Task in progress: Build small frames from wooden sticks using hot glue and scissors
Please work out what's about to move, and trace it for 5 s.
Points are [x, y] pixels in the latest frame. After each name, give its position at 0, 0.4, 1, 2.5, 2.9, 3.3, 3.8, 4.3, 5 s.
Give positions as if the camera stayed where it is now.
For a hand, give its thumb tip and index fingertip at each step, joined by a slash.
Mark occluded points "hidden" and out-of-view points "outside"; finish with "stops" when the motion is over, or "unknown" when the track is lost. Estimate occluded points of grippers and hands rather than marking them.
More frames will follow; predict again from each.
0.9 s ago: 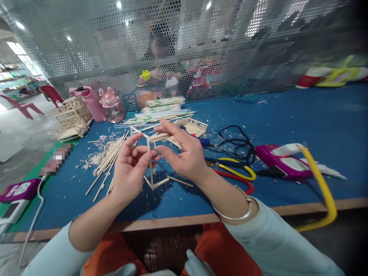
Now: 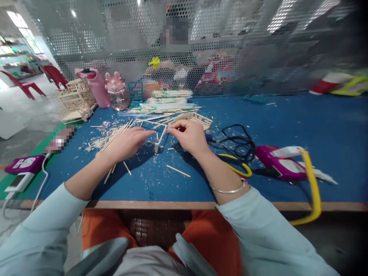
wooden stick frame: [155, 134] [152, 135] [146, 136] [147, 132] [143, 137] [140, 137] [156, 100] [163, 94] [164, 91]
left hand: [141, 140]/[153, 134] [137, 141]/[139, 139] [152, 148]/[157, 149] [152, 161]/[155, 163] [111, 123]/[117, 120] [110, 128]/[114, 124] [131, 135]/[134, 131] [171, 163]/[172, 160] [173, 149]/[176, 142]
right hand: [167, 128]/[169, 130] [168, 134]/[163, 128] [159, 144]/[157, 146] [160, 146]/[155, 144] [170, 129]/[167, 125] [162, 142]/[154, 136] [176, 114]/[175, 118] [184, 109]/[182, 114] [186, 108]/[182, 113]

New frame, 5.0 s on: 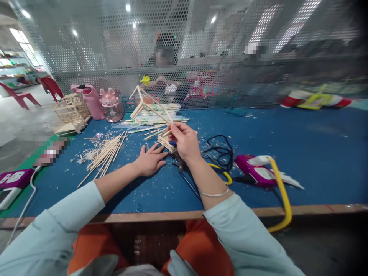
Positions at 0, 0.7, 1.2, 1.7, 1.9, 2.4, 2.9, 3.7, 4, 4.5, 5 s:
wooden stick frame: [151, 109] [152, 107] [149, 114] [142, 124] [142, 124] [138, 146] [141, 146] [141, 146] [141, 146] [134, 141] [131, 144]
right hand: [170, 123]/[168, 127] [172, 123]/[170, 127] [166, 127]/[165, 130] [159, 133]/[159, 137] [158, 134]/[159, 137] [153, 154]/[153, 158] [171, 124]/[168, 134] [158, 131]/[158, 119] [169, 126]/[162, 124] [147, 146]/[143, 149] [145, 149]/[140, 149]

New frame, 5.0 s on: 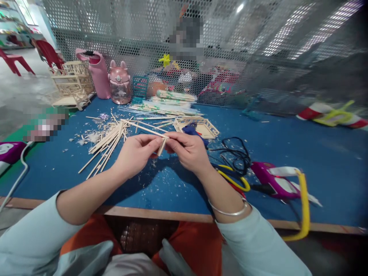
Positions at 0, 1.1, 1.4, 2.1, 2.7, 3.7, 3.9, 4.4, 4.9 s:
wooden stick frame: [147, 132] [147, 131] [147, 129] [151, 102] [174, 101] [178, 106] [178, 113] [179, 113] [186, 115]
blue hot glue gun: [194, 133] [194, 133] [194, 133] [194, 133] [194, 133] [197, 129] [203, 134] [214, 143] [198, 148]
left hand: [165, 138]/[168, 143] [165, 137]/[169, 139] [167, 146]/[170, 140] [158, 134]/[157, 133] [154, 130]/[158, 136] [153, 132]/[156, 137] [153, 133]/[156, 138] [152, 133]/[154, 137] [153, 134]/[156, 140]
right hand: [165, 140]/[157, 139] [168, 137]/[161, 133] [167, 137]/[161, 133] [172, 135]/[168, 132] [193, 151]/[194, 145] [195, 138]/[199, 125] [201, 139]/[201, 125] [212, 150]/[209, 142] [197, 158]/[190, 145]

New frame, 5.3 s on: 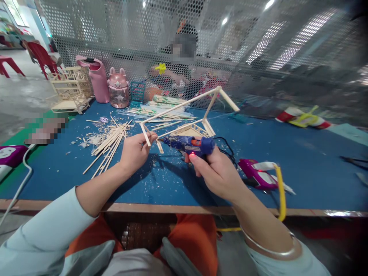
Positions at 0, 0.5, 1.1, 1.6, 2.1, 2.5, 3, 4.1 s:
wooden stick frame: [184, 120] [184, 119] [180, 115] [156, 98] [154, 106] [152, 110] [165, 116] [164, 117]
blue hot glue gun: [191, 146] [190, 146] [204, 153] [205, 143] [191, 139] hidden hidden [210, 150]
left hand: [155, 136]/[157, 141] [155, 136]/[157, 143] [154, 135]/[155, 142] [151, 129]/[154, 134] [152, 136]/[158, 136] [161, 140]/[168, 141] [158, 138]/[156, 133] [167, 148]/[165, 137]
right hand: [190, 154]/[185, 152] [190, 155]/[184, 151] [201, 160]/[195, 164] [202, 150]/[199, 143] [193, 142]/[192, 132] [165, 132]/[159, 138] [173, 131]/[167, 138] [172, 133]/[164, 139]

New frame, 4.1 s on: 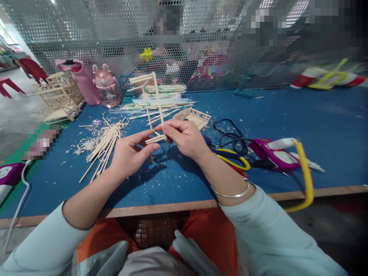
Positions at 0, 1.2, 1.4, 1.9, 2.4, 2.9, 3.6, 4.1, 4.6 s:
wooden stick frame: [149, 109] [143, 110] [141, 110] [140, 106] [143, 103] [155, 113] [156, 88] [177, 102] [181, 111]
left hand: [158, 143]/[156, 131] [155, 140]/[156, 139] [156, 140]/[157, 142] [154, 138]/[155, 140] [154, 140]/[156, 140] [144, 129]/[147, 128] [149, 134]/[149, 133] stops
right hand: [160, 126]/[155, 133] [157, 126]/[156, 132] [156, 128]/[155, 133] [159, 136]/[154, 131] [159, 136]/[158, 133] [158, 130]/[154, 129] [154, 135]/[156, 133] [156, 131]/[156, 134] [153, 135]/[159, 127]

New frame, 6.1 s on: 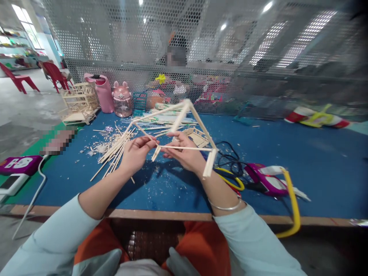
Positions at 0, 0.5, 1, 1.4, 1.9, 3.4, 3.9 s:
wooden stick frame: [175, 134] [166, 115] [167, 111] [170, 110] [170, 110] [176, 127] [152, 146]
blue hot glue gun: [202, 150] [198, 141] [202, 157] [198, 157] [198, 157] [199, 146] [199, 146]
left hand: [157, 141]/[157, 141] [152, 136]/[152, 137] [154, 138]/[154, 137] [155, 138]/[155, 137] [155, 138]/[155, 138] [168, 159]/[169, 154] [155, 211]/[156, 211]
right hand: [167, 147]/[169, 137] [193, 146]/[196, 144] [194, 165]/[192, 168] [191, 164]/[190, 166] [191, 165]/[189, 163] [165, 152]/[156, 149] [171, 149]/[161, 151]

